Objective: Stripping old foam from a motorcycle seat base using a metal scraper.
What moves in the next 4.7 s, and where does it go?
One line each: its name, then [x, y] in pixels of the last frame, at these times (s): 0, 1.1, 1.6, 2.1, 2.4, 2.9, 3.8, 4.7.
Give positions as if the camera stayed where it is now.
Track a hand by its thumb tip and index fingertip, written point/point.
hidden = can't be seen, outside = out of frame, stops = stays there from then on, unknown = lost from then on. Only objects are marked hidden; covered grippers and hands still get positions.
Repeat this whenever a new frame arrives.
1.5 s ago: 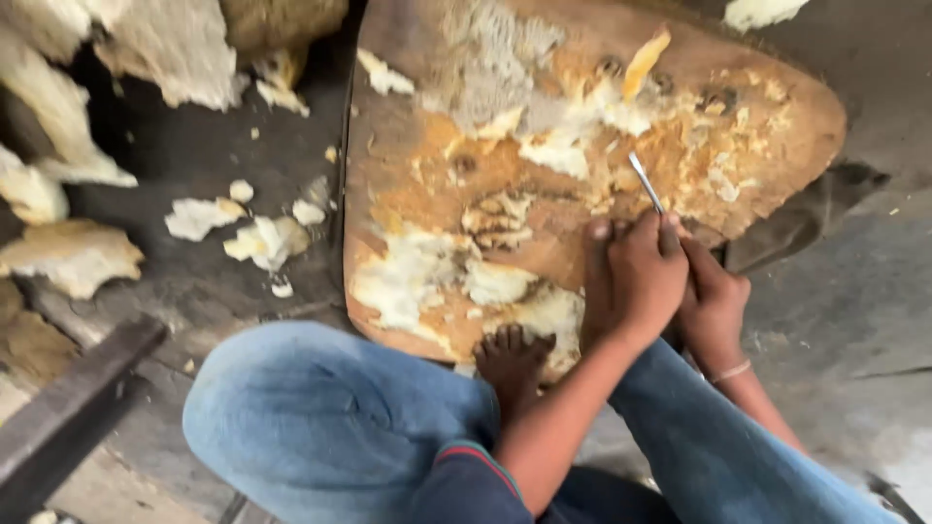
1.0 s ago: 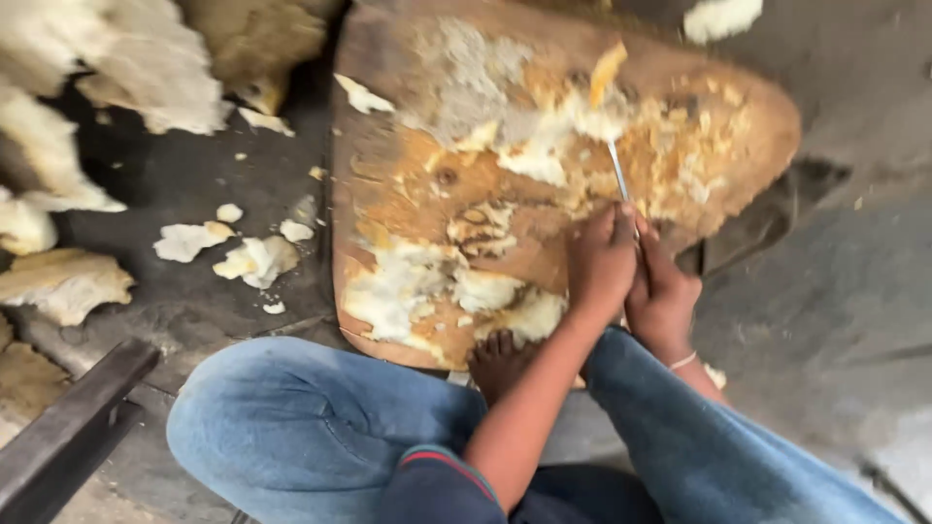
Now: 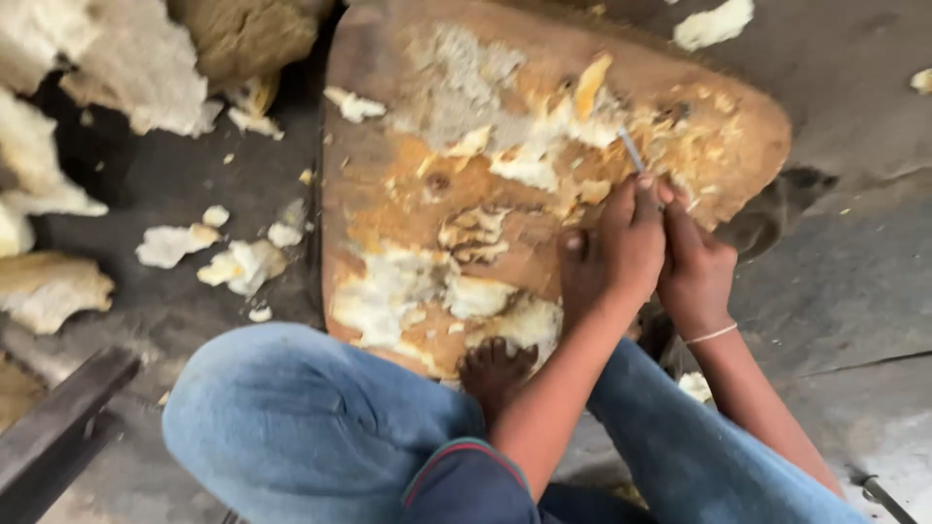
metal scraper blade: [635, 157] [612, 153] [693, 171] [781, 191] [776, 194] [726, 196] [723, 261] [673, 265]
orange foam strip: [591, 84] [591, 84] [593, 84] [594, 83] [461, 6] outside stops
left hand: [649, 177]/[666, 195] [610, 161]/[624, 177] [627, 119]/[635, 116] [600, 132]/[621, 92] [468, 83]/[480, 57] [637, 145]/[666, 88] [615, 200]/[633, 194] [685, 297]/[682, 313]
right hand: [665, 223]/[667, 189] [625, 207]/[628, 168] [654, 90]/[670, 65] [760, 248]/[744, 246] [750, 244]/[731, 243] [719, 247]/[706, 246] [721, 313]/[708, 302] [679, 332]/[688, 308]

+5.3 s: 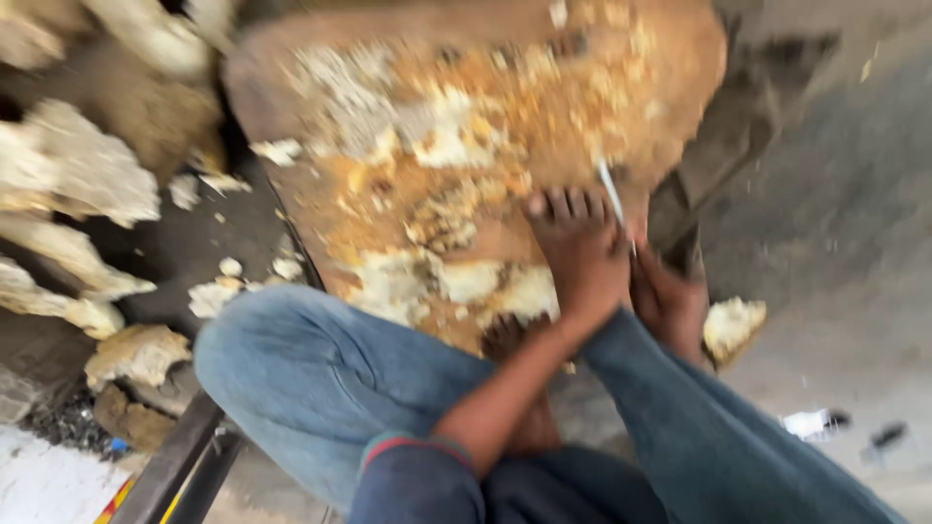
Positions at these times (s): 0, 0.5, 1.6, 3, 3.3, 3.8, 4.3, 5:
metal scraper blade: [613, 198] [606, 175] [593, 134] [762, 171] [848, 180] [804, 181] [808, 164] [632, 167]
left hand: [631, 217]/[615, 225] [628, 204]/[635, 218] [615, 168]/[625, 184] [735, 199]/[719, 137] [649, 131]/[607, 70] [660, 136]/[620, 86] [644, 177]/[618, 133] [659, 195]/[678, 191]
right hand: [634, 260]/[638, 234] [631, 237]/[637, 215] [622, 209]/[622, 186] [734, 242]/[725, 226] [801, 249]/[788, 233] [773, 248]/[762, 233] [773, 236]/[759, 222] [662, 236]/[666, 209]

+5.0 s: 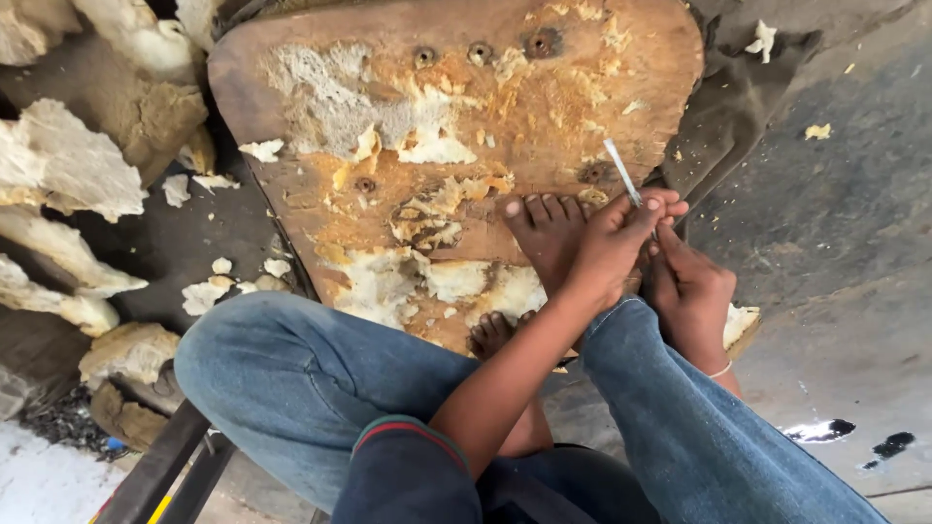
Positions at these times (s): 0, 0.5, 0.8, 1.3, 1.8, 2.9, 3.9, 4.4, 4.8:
metal scraper blade: [623, 175] [599, 163] [592, 153] [609, 166] [611, 170] [607, 137] [593, 122] [585, 126] [586, 138]
left hand: [651, 203]/[670, 198] [630, 184]/[644, 206] [620, 175]/[638, 199] [638, 190]/[650, 214] [642, 198]/[653, 217] [637, 168]/[642, 187] [623, 143]/[628, 177] [617, 153]/[624, 179] [618, 161]/[631, 182]
right hand: [654, 246]/[658, 219] [649, 235]/[645, 208] [642, 229]/[636, 203] [644, 242]/[642, 219] [642, 250]/[642, 222] [633, 220]/[633, 191] [626, 207]/[620, 176] [623, 215]/[616, 186] [621, 221]/[616, 189]

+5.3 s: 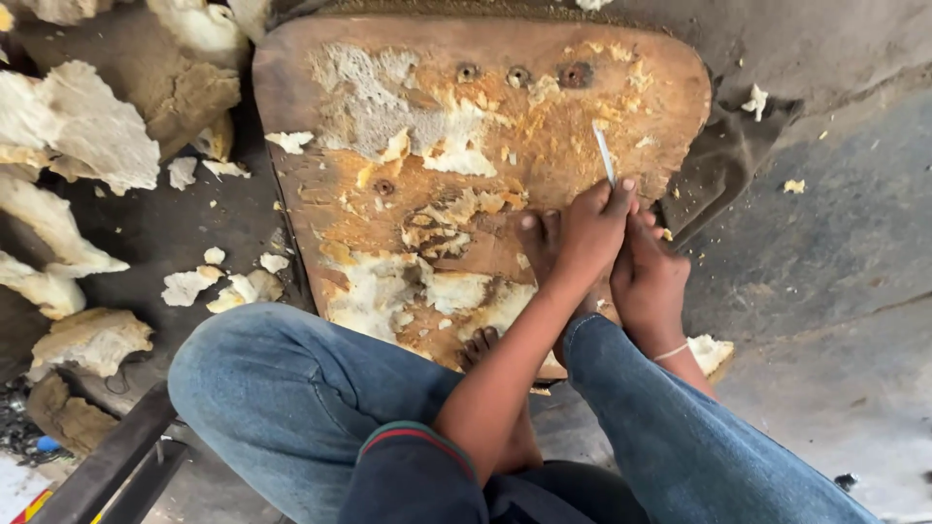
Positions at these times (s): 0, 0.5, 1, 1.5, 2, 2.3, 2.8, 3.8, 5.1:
metal scraper blade: [604, 156] [611, 150] [583, 167] [565, 123] [553, 108] [553, 109] [554, 114] [553, 94] [569, 176]
left hand: [630, 180]/[633, 209] [630, 176]/[635, 202] [606, 189]/[605, 202] [591, 158]/[601, 183] [571, 134]/[584, 171] [572, 141]/[578, 170] [577, 146]/[577, 169] [582, 169]/[579, 182] [528, 149]/[521, 186]
right hand: [630, 238]/[625, 207] [624, 238]/[623, 208] [605, 244]/[604, 204] [598, 213]/[590, 175] [574, 223]/[577, 199] [579, 232]/[576, 230] [575, 223]/[569, 237] [584, 219]/[572, 228] [589, 253]/[576, 232]

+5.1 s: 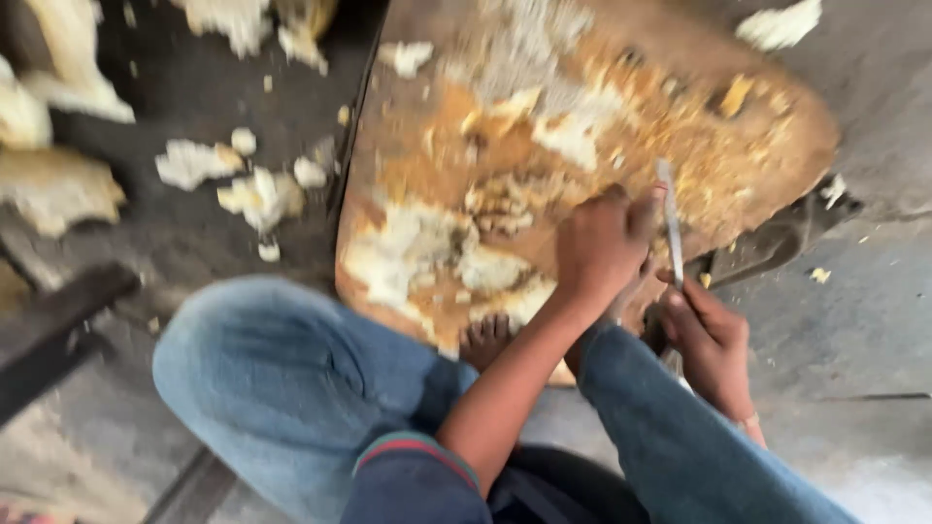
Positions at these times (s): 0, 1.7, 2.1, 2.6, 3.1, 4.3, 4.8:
metal scraper blade: [671, 226] [745, 236] [788, 306] [811, 246] [832, 193] [597, 186] [587, 183]
cream-white foam chunk: [826, 31] [826, 31] outside outside hidden hidden hidden
left hand: [657, 191]/[627, 222] [435, 99]/outside outside outside unknown
right hand: [669, 305]/[658, 281] [722, 295]/[719, 278] [730, 373]/[727, 350] [691, 190]/[680, 192] [730, 226]/[721, 231] [627, 262]/[629, 235] [620, 253]/[617, 225]

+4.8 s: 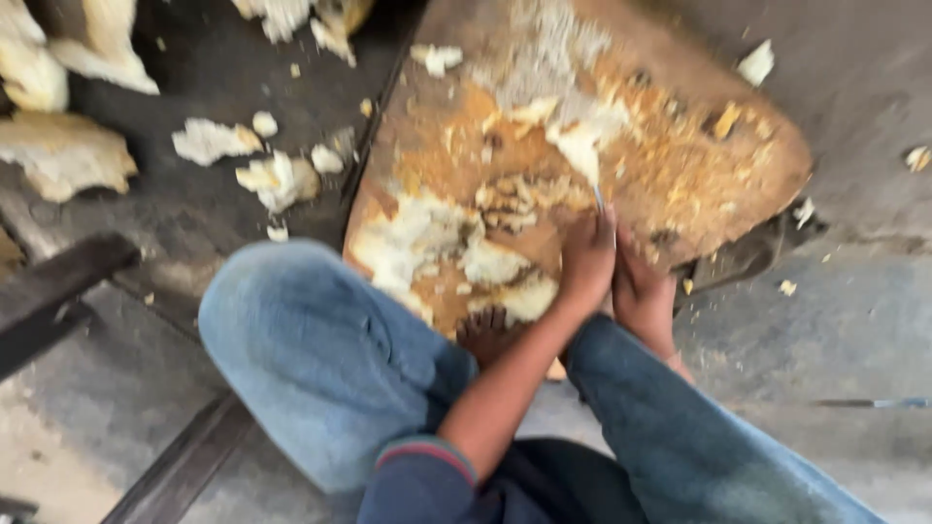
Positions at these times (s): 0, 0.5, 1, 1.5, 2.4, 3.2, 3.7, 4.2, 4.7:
metal scraper blade: [599, 198] [617, 193] [632, 216] [628, 184] [643, 182] [654, 201] [678, 187] [658, 209] [667, 292]
left hand: [611, 217]/[620, 242] [633, 210]/[640, 244] [635, 221]/[647, 257] [632, 206]/[639, 244] [638, 216]/[649, 253] [666, 222]/[677, 255] [665, 220]/[678, 262] [659, 226]/[663, 267] [642, 197]/[649, 162]
right hand: [619, 267]/[620, 241] [638, 265]/[640, 240] [638, 278]/[639, 259] [633, 268]/[642, 238] [644, 266]/[650, 231] [660, 282]/[671, 247] [663, 280]/[667, 261] [658, 290]/[670, 255] [666, 342]/[669, 327]

